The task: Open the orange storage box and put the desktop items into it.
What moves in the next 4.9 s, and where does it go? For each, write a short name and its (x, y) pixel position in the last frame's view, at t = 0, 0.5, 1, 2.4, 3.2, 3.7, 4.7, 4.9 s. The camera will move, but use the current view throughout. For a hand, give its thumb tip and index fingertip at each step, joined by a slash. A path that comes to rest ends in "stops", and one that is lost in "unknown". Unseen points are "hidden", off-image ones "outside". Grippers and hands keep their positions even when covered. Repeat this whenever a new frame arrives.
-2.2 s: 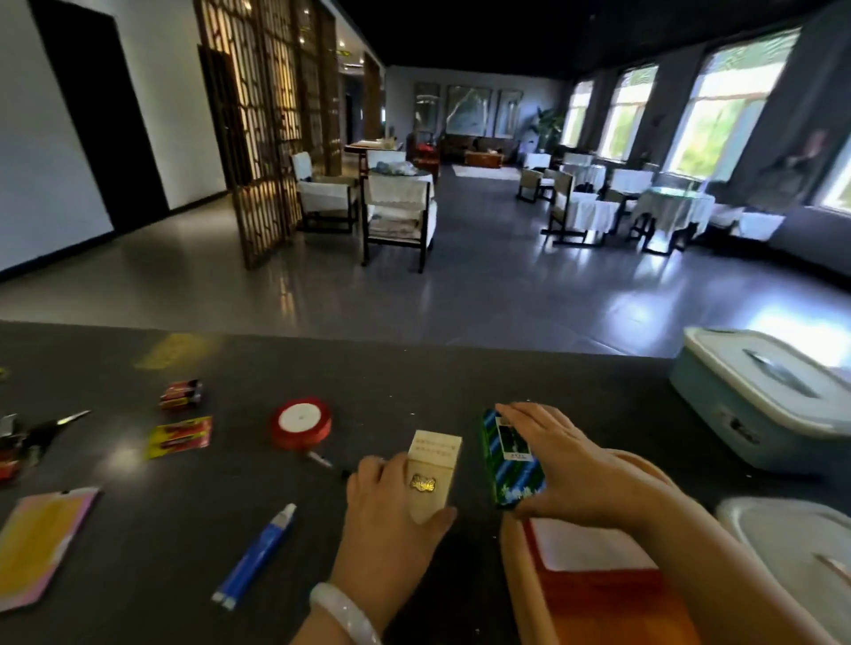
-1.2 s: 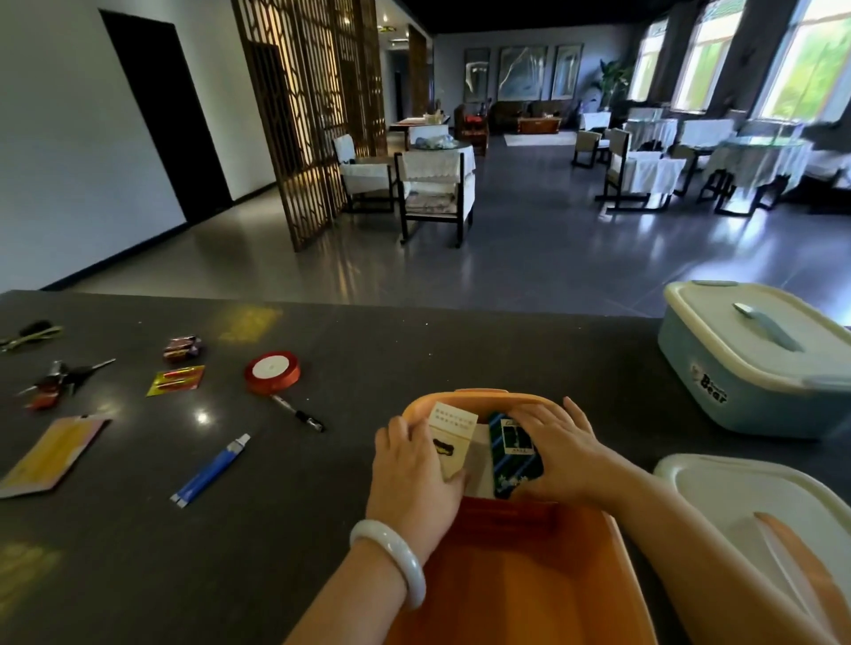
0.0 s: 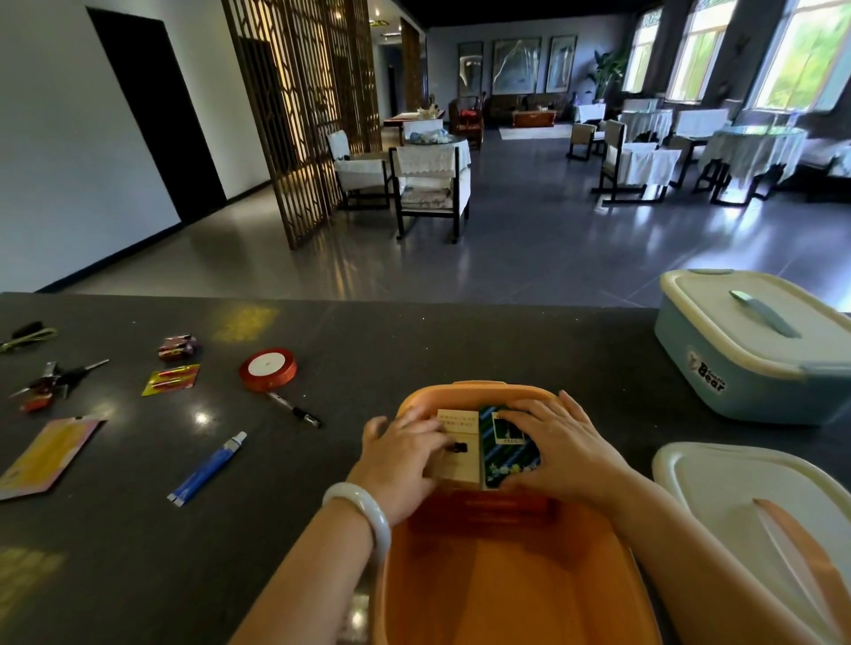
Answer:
blue tube with white cap: (207, 469) (207, 469) (207, 469) (220, 457) (243, 454) (415, 437) (446, 459) (445, 459)
black and clear pen: (294, 410) (294, 410) (294, 410) (302, 411) (322, 382) (472, 378) (475, 413) (474, 411)
left hand: (446, 465)/(464, 428) (448, 467)/(463, 432) (448, 467)/(464, 426) (226, 466)/(220, 434) (247, 459)/(253, 433) (425, 442)/(430, 407) (452, 466)/(461, 429) (454, 466)/(463, 431)
right hand: (496, 477)/(495, 404) (494, 480)/(494, 404) (494, 464)/(493, 402) (293, 430)/(305, 410) (329, 398)/(327, 393) (502, 402)/(500, 392) (510, 413)/(506, 406) (512, 410)/(510, 401)

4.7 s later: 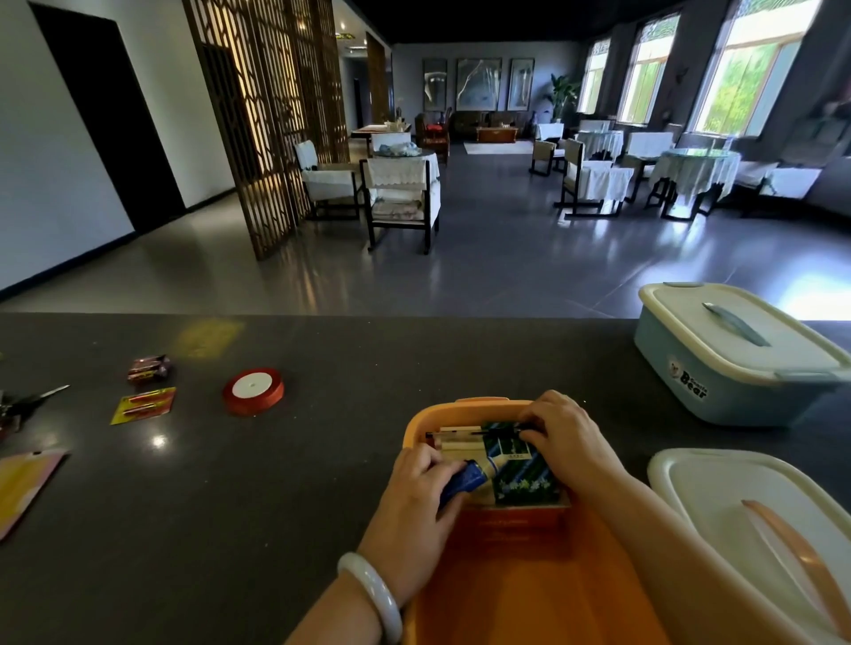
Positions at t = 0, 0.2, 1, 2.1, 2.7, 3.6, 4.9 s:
blue tube with white cap: (464, 480) (463, 480) (490, 448) (488, 441) (482, 443) (464, 443) (464, 443)
left hand: (472, 488)/(478, 449) (474, 487)/(480, 450) (478, 448)/(490, 426) (460, 439)/(471, 427) (451, 429)/(455, 412) (183, 474)/(166, 436) (218, 479)/(192, 444)
right hand: (518, 428)/(514, 421) (522, 426)/(518, 417) (518, 444)/(519, 441) (522, 439)/(519, 434) (516, 416)/(507, 412) (236, 437)/(235, 403) (252, 380)/(274, 364)

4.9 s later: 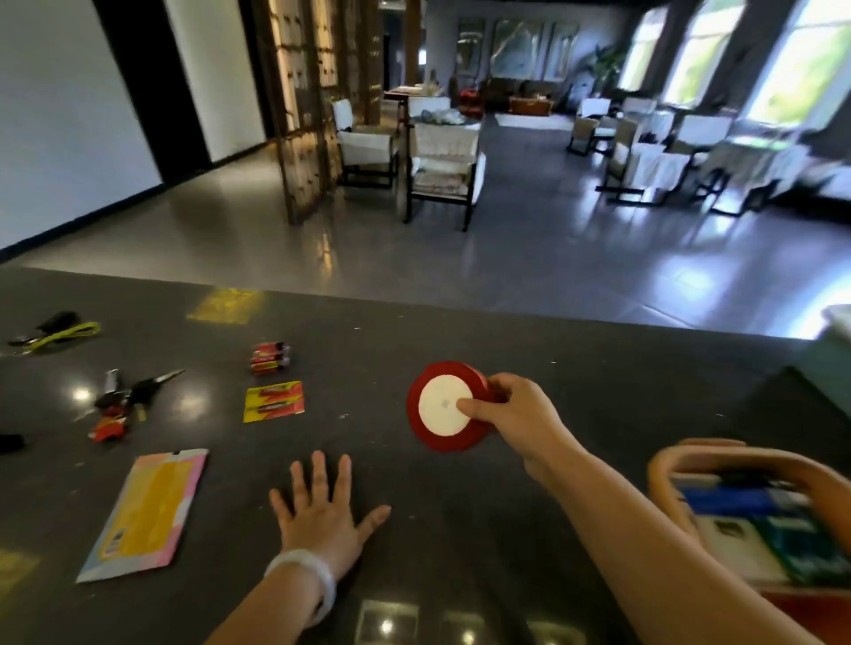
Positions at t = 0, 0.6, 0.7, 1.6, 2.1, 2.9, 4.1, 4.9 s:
red ribbon spool: (448, 406) (801, 508) (775, 521) (718, 516) (685, 521) (685, 522) (687, 544) (687, 544)
left hand: (384, 502)/(342, 455) (751, 526)/(700, 484) (754, 533)/(679, 477) (703, 520)/(681, 482) (721, 523)/(664, 473) (708, 526)/(681, 509) (718, 524)/(686, 502) (705, 515)/(681, 499)
right hand: (455, 402)/(470, 382) (817, 514)/outside (793, 525)/(822, 496) (716, 551)/(731, 493) (694, 567)/(706, 488) (725, 545)/(718, 492) (795, 508)/(785, 481) (732, 518)/(714, 482)

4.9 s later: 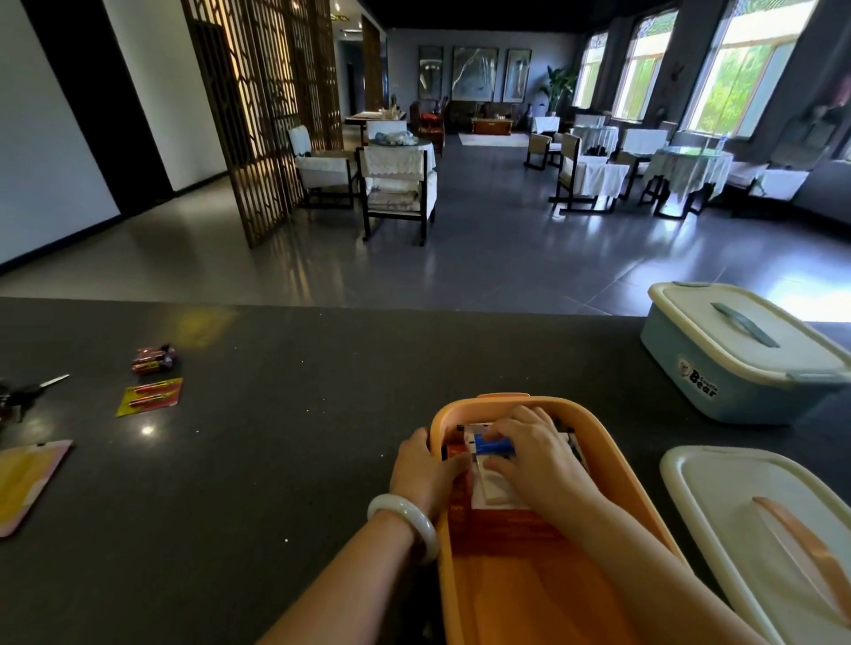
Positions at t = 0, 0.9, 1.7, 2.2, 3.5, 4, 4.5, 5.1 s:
blue tube with white cap: (499, 446) hidden hidden hidden hidden hidden hidden (528, 446)
yellow and pink flat packet: (24, 483) (24, 483) (38, 492) (38, 490) (49, 470) (97, 460) (253, 410) (596, 418)
green tissue pack: hidden outside outside outside outside outside (112, 464) (474, 414)
left hand: (468, 451)/(454, 441) (137, 502)/(110, 458) (5, 500)/outside (1, 502)/outside outside outside (144, 484)/(112, 418) (479, 476)/(480, 370)
right hand: (481, 449)/(476, 423) (202, 459)/(193, 425) (20, 479)/(49, 424) (12, 469)/(38, 447) (1, 466)/(31, 446) (55, 451)/(76, 430) (225, 400)/(236, 385) (593, 395)/(599, 388)

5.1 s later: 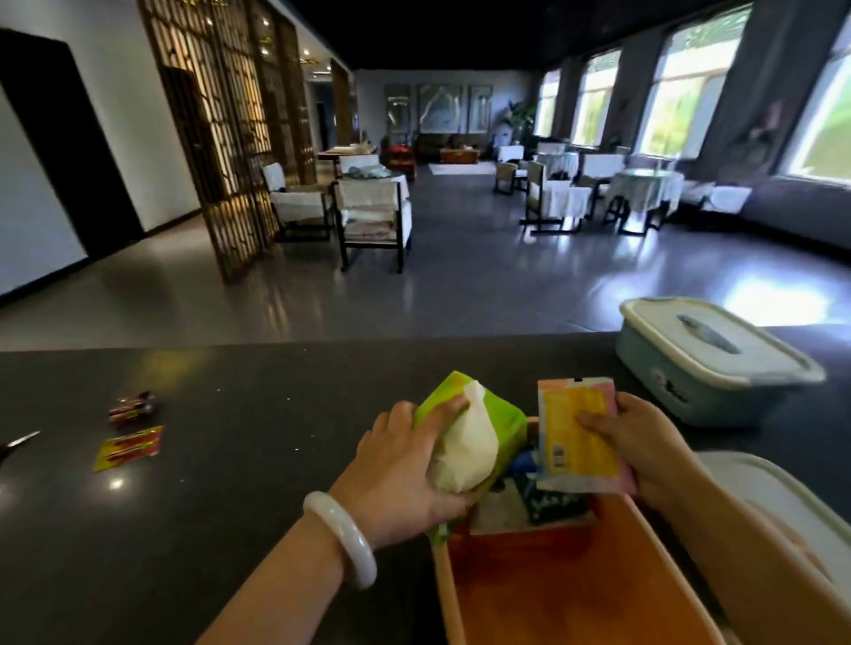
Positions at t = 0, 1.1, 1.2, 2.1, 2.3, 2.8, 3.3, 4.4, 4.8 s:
yellow and pink flat packet: (582, 435) (576, 442) (575, 441) (569, 442) (569, 442) (566, 445) (565, 530) (551, 576) (555, 576)
green tissue pack: (468, 442) (619, 600) (619, 599) (628, 620) (630, 619) (650, 639) outside stops
left hand: (478, 503)/(471, 398) (552, 641)/(575, 548) (546, 639)/(571, 547) outside/(609, 583) outside/(608, 576) outside/(607, 582) (563, 485)/(529, 474) (524, 580)/(513, 506) (543, 616)/(562, 539)
right hand: (578, 413)/(582, 406) (606, 425)/(616, 421) (605, 426)/(617, 422) (603, 429)/(613, 423) (600, 429)/(610, 422) (598, 430)/(603, 421) (566, 509)/(551, 477) (580, 462)/(587, 428) (579, 464)/(587, 428)

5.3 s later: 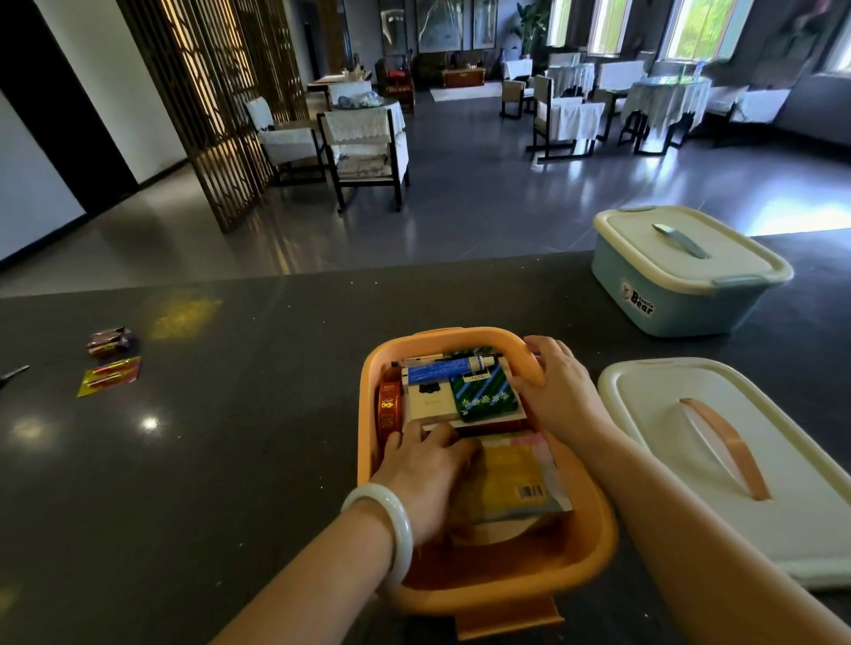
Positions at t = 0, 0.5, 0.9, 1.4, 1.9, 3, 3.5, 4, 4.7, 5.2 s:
shrink-wrapped red and black batteries: (109, 342) (109, 342) (109, 342) (109, 342) (109, 342) (102, 339) (113, 360) (108, 430) (342, 383) (443, 456)
yellow battery blister card: (109, 376) (109, 376) (109, 376) (109, 376) (109, 376) (111, 373) (132, 379) (171, 406) (429, 370) (497, 443)
left hand: (467, 504)/(491, 433) (458, 506)/(484, 433) (463, 466)/(477, 409) (268, 406)/(267, 368) (20, 447)/(16, 417) (95, 357)/(91, 331) (112, 375)/(109, 349) (115, 440)/(104, 402) (354, 412)/(339, 335) (456, 480)/(446, 396)
right hand: (510, 366)/(523, 335) (509, 367)/(522, 337) (505, 369)/(515, 335) (341, 366)/(330, 328) (137, 394)/(119, 361) (108, 384)/(117, 356) (124, 389)/(144, 362) (156, 415)/(191, 393) (411, 379)/(459, 359) (478, 444)/(520, 431)

